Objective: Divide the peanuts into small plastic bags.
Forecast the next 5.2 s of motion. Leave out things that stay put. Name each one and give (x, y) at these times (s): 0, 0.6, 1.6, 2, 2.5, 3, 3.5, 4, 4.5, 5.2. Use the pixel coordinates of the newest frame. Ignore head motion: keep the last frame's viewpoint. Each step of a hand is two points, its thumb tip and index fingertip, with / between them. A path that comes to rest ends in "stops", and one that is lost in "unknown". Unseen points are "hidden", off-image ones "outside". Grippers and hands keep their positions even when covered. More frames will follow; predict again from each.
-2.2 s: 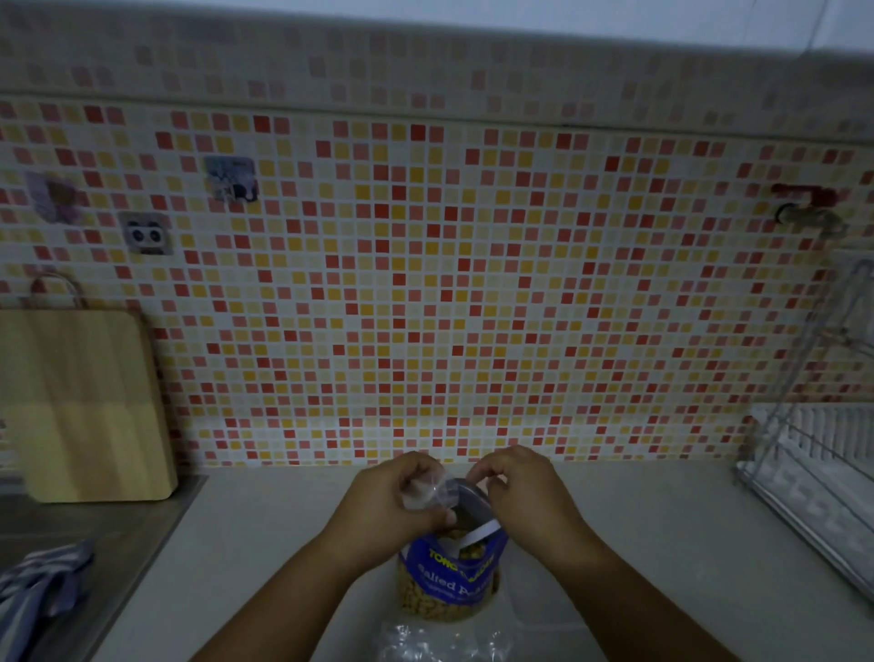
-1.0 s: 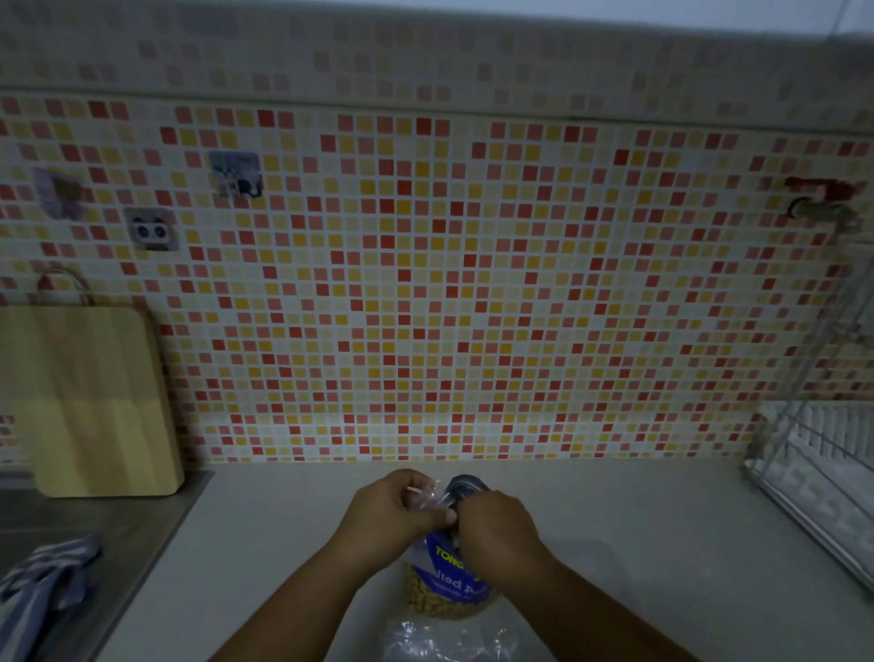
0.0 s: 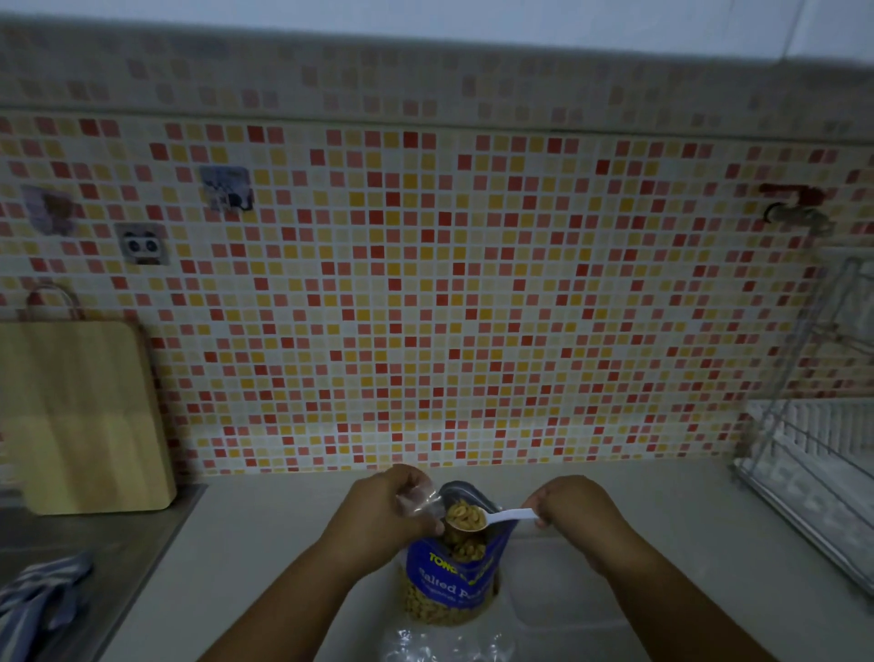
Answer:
white plastic spoon: (492, 517) (494, 506) (489, 487) (462, 550) (466, 526) (507, 483) (482, 479) (489, 465) (493, 540) (493, 540)
small clear zip bag: (421, 501) (459, 507) (410, 487) (402, 498) (398, 480) (431, 502) (459, 500) (418, 488) (420, 524) outside
left hand: (444, 523)/(433, 483) (472, 537)/(461, 490) (424, 459)/(424, 447) (420, 470)/(417, 461) (415, 467)/(410, 450) (450, 510)/(438, 463) (483, 510)/(471, 464) (434, 462)/(425, 442) (437, 498)/(428, 474) (450, 656)/outside
right hand: (543, 522)/(540, 521) (539, 493)/(527, 481) (512, 467)/(509, 457) (466, 537)/(468, 507) (500, 521)/(503, 528) (558, 482)/(548, 473) (501, 445)/(493, 447) (516, 470)/(517, 468) (419, 556)/(424, 530) outside

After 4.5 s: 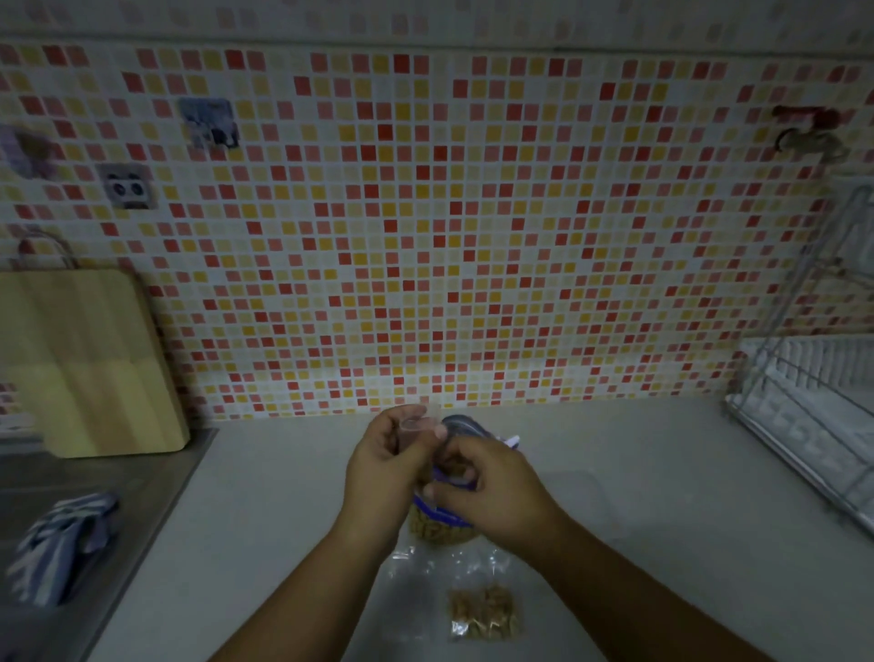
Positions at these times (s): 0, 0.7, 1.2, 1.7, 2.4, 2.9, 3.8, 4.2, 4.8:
small clear zip bag: (421, 450) (471, 596) (481, 588) (473, 587) (474, 597) (483, 563) stops
small clear zip bag: hidden hidden hidden (418, 592) (391, 582) (440, 535) (463, 431) (455, 424) (449, 429)
left hand: (437, 428)/(428, 407) (452, 568)/(458, 581) (459, 564)/(460, 573) (418, 554)/(400, 559) (377, 571)/(368, 583) (432, 543)/(438, 525) (490, 452)/(464, 410) (491, 437)/(475, 383) (474, 441)/(465, 398)
right hand: (421, 479)/(425, 457) (475, 584)/(485, 589) (488, 573)/(500, 586) (486, 577)/(496, 583) (499, 560)/(505, 570) (456, 504)/(447, 509) (481, 422)/(470, 398) (481, 414)/(478, 396) (486, 408)/(462, 415)

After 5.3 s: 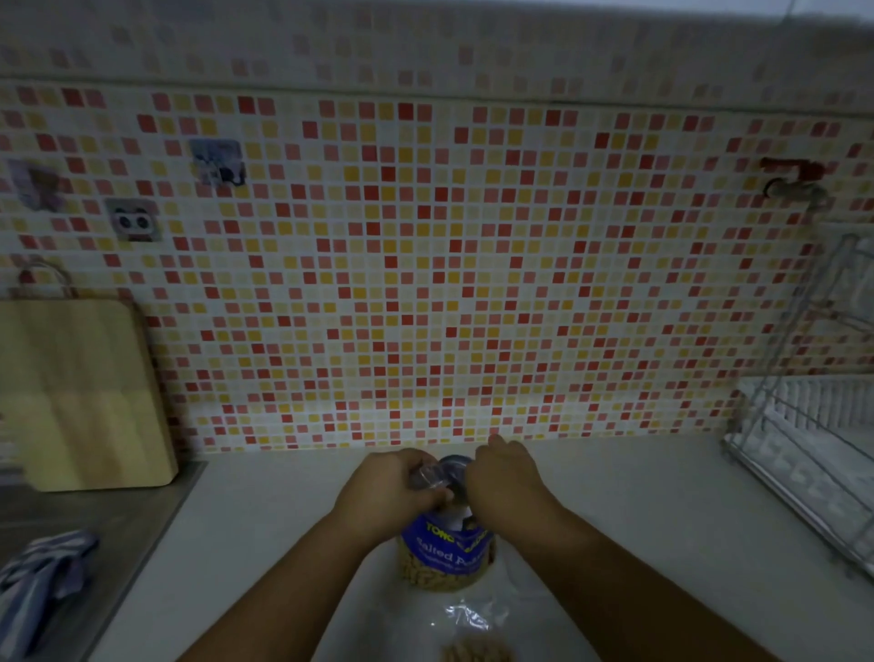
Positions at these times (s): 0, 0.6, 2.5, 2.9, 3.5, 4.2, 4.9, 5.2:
white plastic spoon: (467, 515) (451, 520) (473, 470) (459, 445) (461, 520) (464, 499) (495, 462) (465, 453)
small clear zip bag: (427, 479) (419, 478) (458, 480) (446, 454) (415, 453) (398, 460) (446, 474) (463, 466)
left hand: (449, 490)/(441, 470) (444, 481)/(436, 471) (479, 517)/(473, 462) (465, 470)/(451, 436) (433, 432)/(423, 408) (419, 441)/(413, 419) (451, 496)/(453, 451) (476, 474)/(466, 442)
right hand: (471, 493)/(477, 470) (454, 514)/(461, 493) (502, 440)/(502, 449) (485, 436)/(475, 436) (469, 512)/(471, 482) (504, 496)/(503, 505) (548, 457)/(538, 441) (480, 438)/(472, 431)

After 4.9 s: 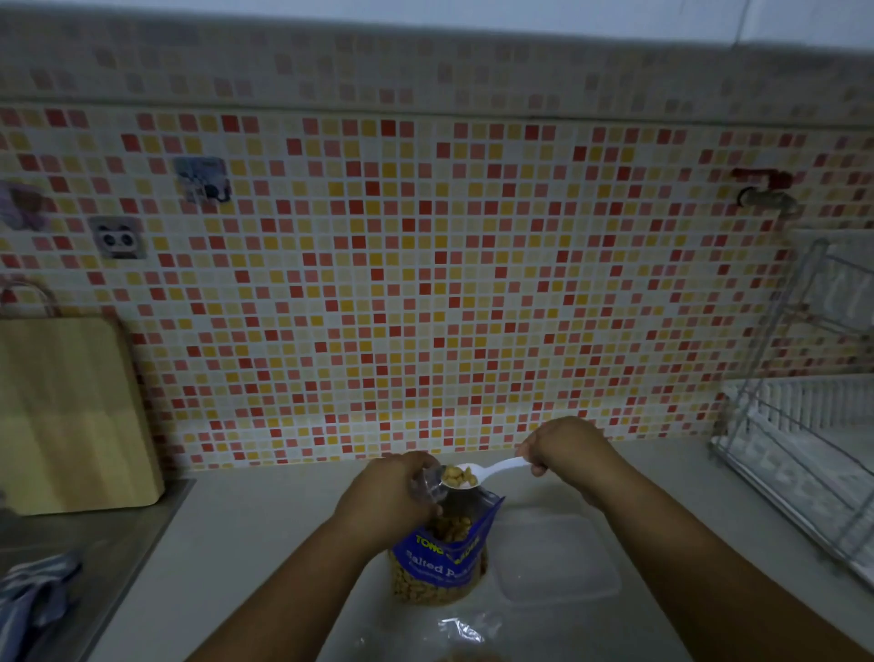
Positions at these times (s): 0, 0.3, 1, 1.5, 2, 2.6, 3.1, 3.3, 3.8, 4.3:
white plastic spoon: (485, 471) (453, 462) (447, 531) (471, 517) stops
small clear zip bag: (427, 485) (443, 476) (391, 497) (388, 642) outside (390, 651) (392, 657) (395, 658) outside outside
small clear zip bag: hidden hidden hidden hidden hidden outside (342, 633) (349, 645) outside (439, 597)
left hand: (440, 506)/(441, 461) (464, 483)/(454, 451) (420, 459)/(409, 444) (403, 563)/(417, 555) (405, 624)/(420, 627) (367, 637)/(368, 622) (319, 659)/(321, 655) (338, 653)/(342, 645) (415, 628)/(420, 627) (444, 589)/(414, 607)
right hand: (536, 464)/(526, 448) (467, 447)/(459, 441) (438, 496)/(436, 481) (432, 581)/(426, 595) (419, 628)/(426, 643) (418, 627)/(422, 645) outside (411, 659)/(428, 651) (427, 617)/(423, 621) (449, 572)/(439, 565)

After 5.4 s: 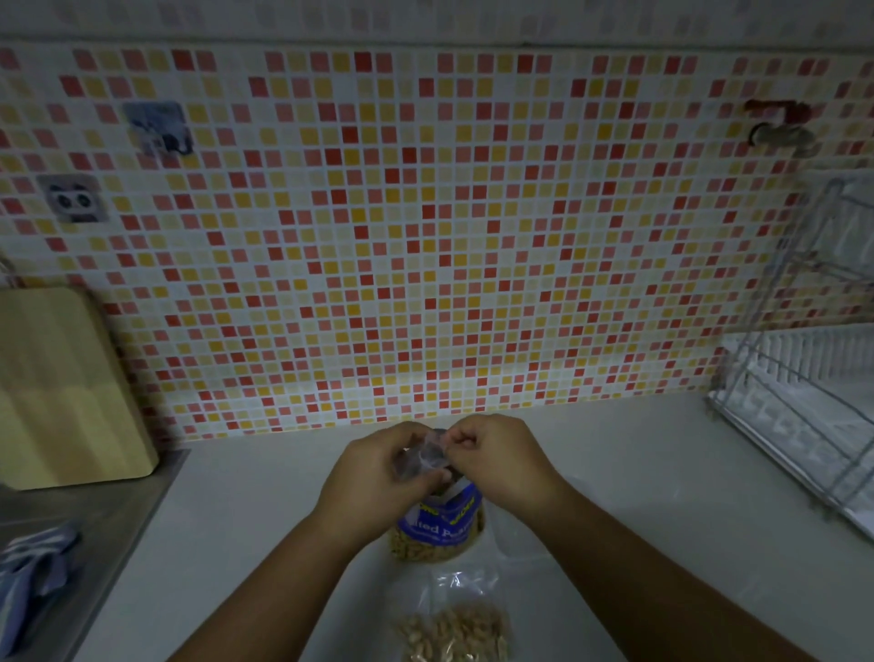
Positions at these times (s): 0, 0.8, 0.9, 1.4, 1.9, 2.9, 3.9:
white plastic spoon: hidden (433, 471) (436, 478) (432, 495) (444, 473) (483, 446) (446, 476)
small clear zip bag: (422, 457) (397, 447) (394, 449) (396, 462) (389, 465) (424, 451) (392, 433)
left hand: (448, 472)/(445, 437) (419, 451)/(411, 424) (415, 448)/(408, 425) (417, 454)/(408, 435) (414, 445)/(406, 436) (439, 474)/(438, 428) (403, 404)/(404, 388)
right hand: (448, 437)/(437, 448) (451, 448)/(454, 436) (451, 457)/(457, 442) (432, 482)/(441, 467) (477, 470)/(481, 471) (533, 441)/(525, 427) (462, 452)/(464, 445)

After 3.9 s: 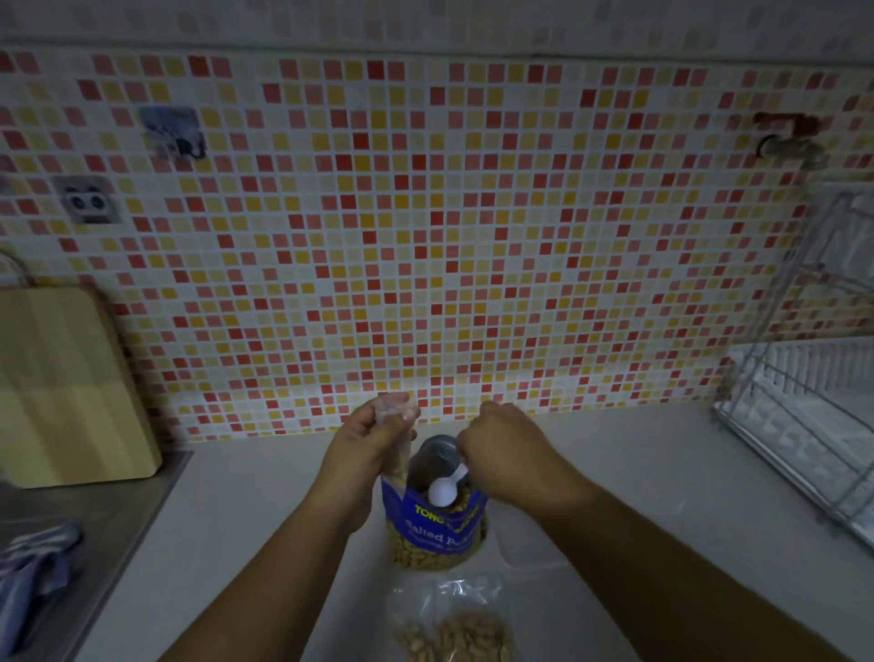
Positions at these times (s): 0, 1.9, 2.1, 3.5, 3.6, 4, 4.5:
white plastic spoon: (451, 483) (480, 448) (470, 447) hidden hidden (485, 484) hidden
small clear zip bag: (397, 440) (423, 456) (440, 458) (417, 453) (416, 459) (411, 532) (424, 552)
left hand: (409, 410)/(410, 395) (447, 472)/(443, 427) (464, 475)/(458, 433) (437, 427)/(427, 404) (433, 439)/(425, 411) (384, 483)/(400, 482) (406, 503)/(421, 507)
right hand: (467, 460)/(469, 453) (525, 437)/(522, 429) (510, 426)/(512, 431) (416, 457)/(424, 437) (420, 459)/(422, 451) (423, 504)/(412, 506) (433, 507)/(431, 503)

